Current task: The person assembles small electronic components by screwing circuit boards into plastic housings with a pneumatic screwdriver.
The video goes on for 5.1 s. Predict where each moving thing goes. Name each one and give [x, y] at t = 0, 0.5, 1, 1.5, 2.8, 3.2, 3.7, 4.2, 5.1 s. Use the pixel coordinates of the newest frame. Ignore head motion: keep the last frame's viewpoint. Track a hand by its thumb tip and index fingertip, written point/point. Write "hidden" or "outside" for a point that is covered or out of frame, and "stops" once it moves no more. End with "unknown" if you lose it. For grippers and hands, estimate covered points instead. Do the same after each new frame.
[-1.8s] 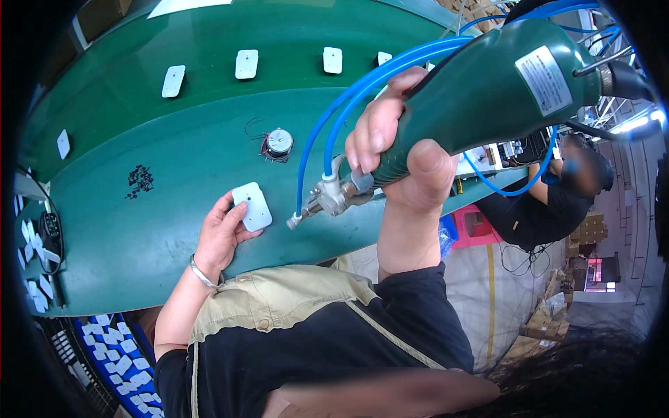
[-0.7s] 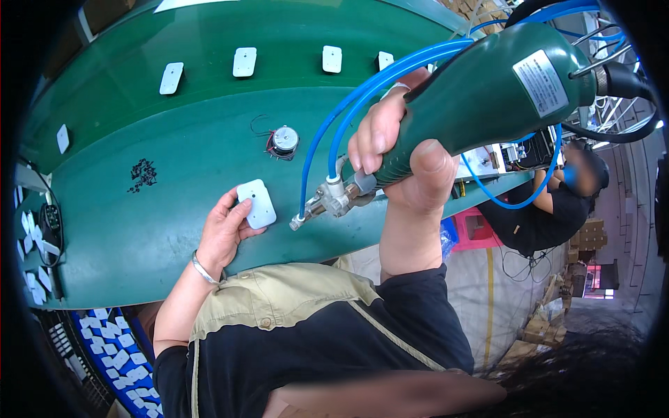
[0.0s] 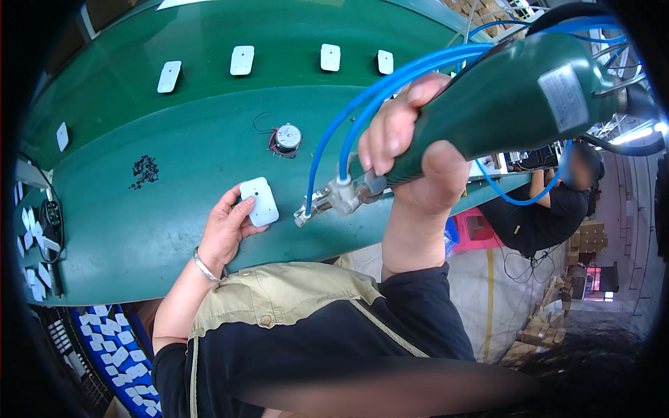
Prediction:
green pneumatic screwdriver: [491, 113] [485, 109] [485, 111] [473, 111] [494, 102] [482, 112] [487, 131] [491, 109] [486, 108]
white and black plastic housing: [259, 202] [259, 201] [261, 203] [254, 211] [247, 209] stops
white and black plastic housing: [169, 76] [169, 76] [169, 76] [169, 76] [159, 79] [182, 133] [193, 140] [182, 140] [185, 141]
left hand: [256, 198]/[260, 185] [257, 198]/[261, 185] [258, 200]/[262, 186] [260, 217]/[254, 192] [170, 81]/[166, 70] [199, 126]/[193, 108] [203, 135]/[194, 121] [191, 135]/[179, 120] [208, 165]/[197, 133]
right hand: [450, 156]/[408, 73] [453, 159]/[411, 81] [454, 165]/[410, 77] [453, 166]/[420, 62] [455, 139]/[430, 77] [471, 148]/[460, 79] [483, 148]/[456, 80] [456, 142]/[433, 75] [455, 144]/[432, 71]

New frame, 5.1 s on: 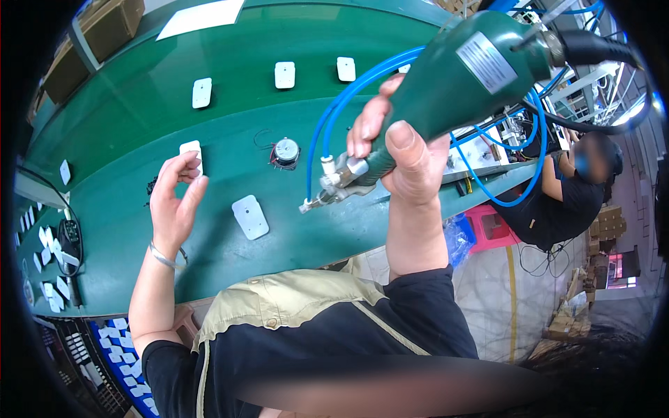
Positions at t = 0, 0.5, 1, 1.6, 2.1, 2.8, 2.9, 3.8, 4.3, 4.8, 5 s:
green pneumatic screwdriver: [439, 96] [325, 37] [291, 31] [283, 41] [298, 36] [384, 91] [383, 98] [429, 120] [426, 142] [443, 146] [438, 151]
left hand: [212, 181]/[201, 153] [353, 117]/[324, 50] [323, 104]/[310, 63] [321, 108]/[307, 66] [328, 117]/[314, 76] [382, 145]/[354, 93] [379, 153]/[353, 99] [317, 226]/[312, 206] [328, 222]/[323, 217] [315, 244]/[315, 240] [314, 249]/[319, 244]
right hand: [405, 135]/[388, 73] [330, 236]/[349, 178] [530, 125]/[530, 128] [520, 116]/[520, 121] [535, 117]/[533, 117] [378, 180]/[381, 92] [385, 168]/[379, 86] [471, 131]/[415, 63] [482, 162]/[424, 79] [478, 154]/[450, 82] [489, 163]/[441, 83]

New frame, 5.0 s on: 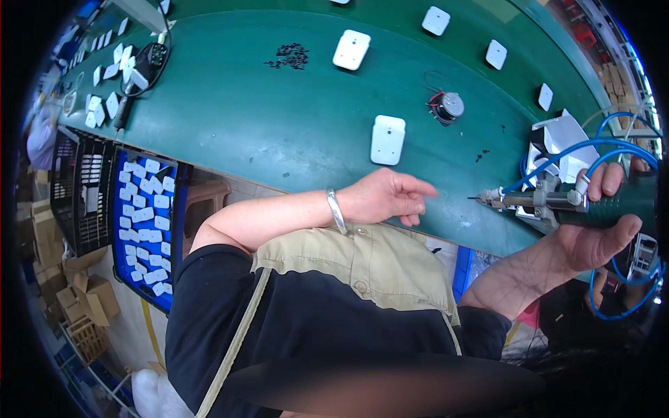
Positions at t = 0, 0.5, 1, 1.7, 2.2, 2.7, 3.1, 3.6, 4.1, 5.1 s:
green pneumatic screwdriver: [612, 203] [608, 203] [610, 215] [611, 219] [620, 221] [612, 196] [623, 195] [607, 197] [609, 221] [602, 213]
white and black plastic housing: outside outside outside outside outside outside outside [373, 80] [441, 210] [445, 213]
left hand: [428, 205]/[434, 204] [430, 201]/[430, 207] [433, 199]/[439, 200] [443, 199]/[446, 205] [401, 184]/[409, 167] outside outside [379, 76]/[389, 53] [451, 211]/[455, 197] [457, 213]/[461, 198]
right hand: [640, 241]/[636, 157] [644, 248]/[639, 143] [639, 261]/[637, 160] [635, 262]/[638, 174] [632, 254]/[636, 167] [630, 232]/[630, 165] [626, 227]/[631, 147] [638, 233]/[634, 150] [638, 251]/[637, 174] [626, 253]/[624, 172]

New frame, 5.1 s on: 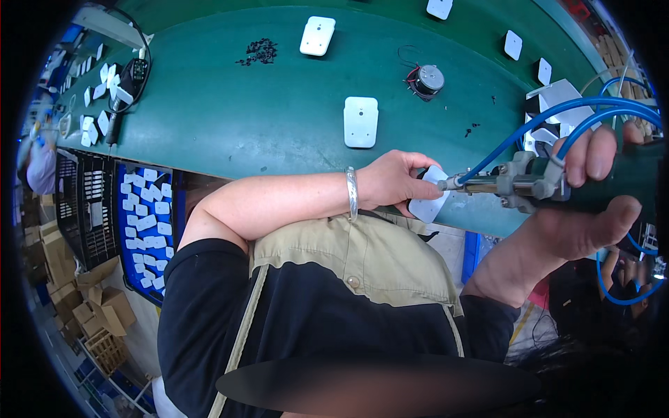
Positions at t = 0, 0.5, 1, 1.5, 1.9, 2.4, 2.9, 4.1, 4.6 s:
green pneumatic screwdriver: [606, 184] [622, 210] [619, 216] [613, 194] [617, 197] [621, 214] [617, 215] [621, 219] [618, 200]
white and black plastic housing: [429, 194] [425, 190] [428, 184] [424, 182] [434, 177] [444, 173] [446, 173] [441, 170] [433, 170]
left hand: [445, 194]/[449, 177] [439, 186]/[443, 173] [436, 179]/[443, 165] [429, 178]/[435, 163] [438, 175]/[443, 159] [448, 168]/[452, 156] [449, 168]/[453, 157] [444, 166]/[446, 152] [435, 167]/[437, 150]

